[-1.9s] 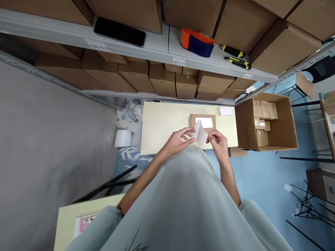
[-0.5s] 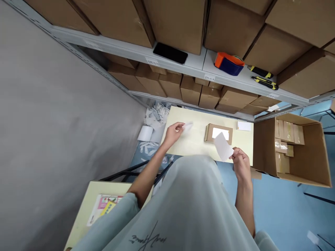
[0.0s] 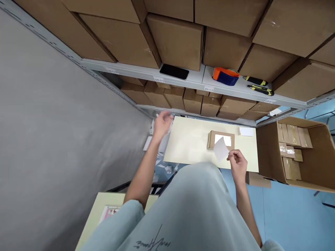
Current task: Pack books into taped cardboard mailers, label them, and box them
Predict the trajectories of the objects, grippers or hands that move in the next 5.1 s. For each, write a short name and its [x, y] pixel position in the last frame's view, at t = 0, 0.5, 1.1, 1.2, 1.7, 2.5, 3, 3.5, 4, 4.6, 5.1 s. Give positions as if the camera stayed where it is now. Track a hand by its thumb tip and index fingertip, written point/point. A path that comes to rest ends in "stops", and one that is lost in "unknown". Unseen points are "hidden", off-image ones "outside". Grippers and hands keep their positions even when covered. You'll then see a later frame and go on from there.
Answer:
white label with yellow corner: [221, 149] [219, 146] [214, 143] [214, 144] [223, 148] [231, 143] [225, 138] stops
left hand: [188, 122]/[187, 122] [216, 145]/[214, 147] [213, 145]/[209, 147] [213, 146]/[208, 148] [221, 149]/[218, 152] [230, 145]/[225, 147] [228, 143]/[225, 145] [225, 143]/[223, 144] [223, 142]/[223, 144] [225, 139]/[222, 133] [223, 142]/[221, 134]
right hand: [230, 153]/[229, 156] [216, 159]/[214, 160] [217, 156]/[214, 157] [222, 153]/[220, 154] [229, 151]/[229, 153] [238, 144]/[238, 145] [229, 134]/[228, 135] [226, 134]/[225, 136] [226, 134]/[224, 135] [225, 139]/[225, 133] [224, 141]/[226, 133]

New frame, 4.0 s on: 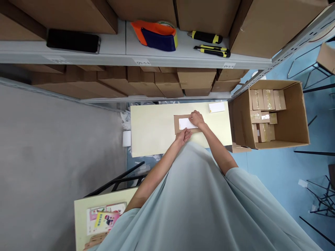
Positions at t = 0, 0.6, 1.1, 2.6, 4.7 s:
left hand: [188, 127]/[188, 129] [186, 124]/[184, 117] [188, 127]/[186, 118] [179, 125]/[183, 119] [180, 133]/[178, 128]
right hand: [191, 117]/[190, 119] [189, 123]/[189, 116] [189, 125]/[191, 116] [186, 125]/[187, 115] [204, 130]/[207, 125]

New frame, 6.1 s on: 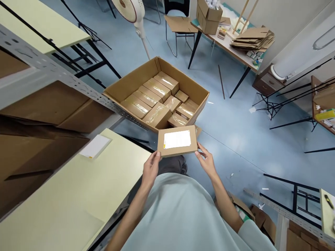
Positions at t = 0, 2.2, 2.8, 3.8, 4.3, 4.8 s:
small brown cardboard mailer: [177, 141] [190, 94] [189, 98] [191, 99] stops
white label with yellow corner: [177, 139] hidden hidden [190, 103] stops
right hand: [196, 152]/[196, 143] [191, 95]/[191, 94] [185, 98]/[182, 92] [182, 100]/[183, 95] [172, 118]/[171, 109] [185, 155]/[183, 144]

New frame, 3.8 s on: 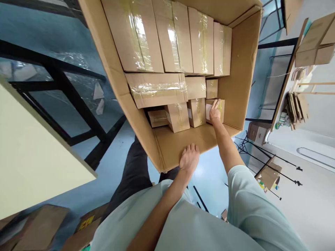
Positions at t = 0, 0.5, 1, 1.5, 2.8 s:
left hand: [195, 151]/[195, 150] [197, 150]/[197, 146] outside/[103, 246] unknown
right hand: [209, 107]/[215, 101] [189, 152]/[199, 134] [164, 250]/[173, 213] unknown

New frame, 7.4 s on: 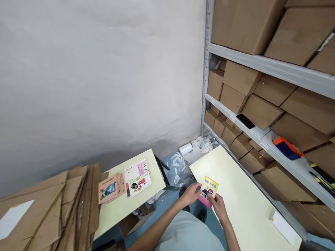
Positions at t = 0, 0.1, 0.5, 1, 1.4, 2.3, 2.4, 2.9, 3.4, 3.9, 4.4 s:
yellow and pink children's book: [208, 192] [205, 183] [191, 163] [191, 161] [189, 159] [208, 169] [217, 174] [248, 195] [265, 216] [265, 213] [268, 215]
left hand: [201, 192]/[203, 190] [196, 182]/[199, 178] [150, 133]/[145, 125] [137, 111]/[131, 103] [138, 112]/[131, 103] [194, 151]/[193, 153] [211, 168]/[211, 174] [243, 191]/[240, 191] [256, 215]/[252, 209] [255, 211]/[252, 204] [265, 235]/[258, 218]
right hand: [208, 193]/[206, 198] [205, 184]/[203, 188] [189, 163]/[190, 168] [187, 161]/[190, 167] [185, 158]/[188, 165] [210, 168]/[205, 174] [220, 173]/[214, 179] [252, 212]/[247, 204] [274, 243]/[266, 233] [273, 237]/[265, 228] [264, 241]/[256, 227]

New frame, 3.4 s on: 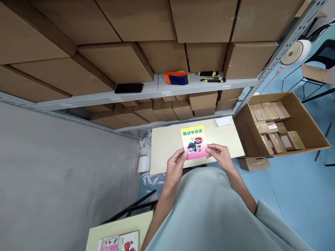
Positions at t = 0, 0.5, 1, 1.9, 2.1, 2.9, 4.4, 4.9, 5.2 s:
yellow and pink children's book: [194, 142] [191, 143] [191, 143] [198, 146] [200, 145] [196, 145] [189, 148] [188, 150] [187, 151]
left hand: [187, 152]/[189, 148] [182, 153]/[184, 147] [196, 156]/[191, 150] [196, 158]/[196, 156] [196, 159]/[196, 155] [179, 156]/[183, 152] [187, 155]/[189, 151] [186, 157]/[188, 153] [184, 159]/[187, 154]
right hand: [206, 150]/[204, 148] [202, 149]/[200, 148] [198, 160]/[190, 159] [192, 166]/[194, 162] [193, 166]/[196, 162] [218, 149]/[219, 153] [191, 166]/[188, 160] [193, 165]/[189, 163] [191, 168]/[188, 165]

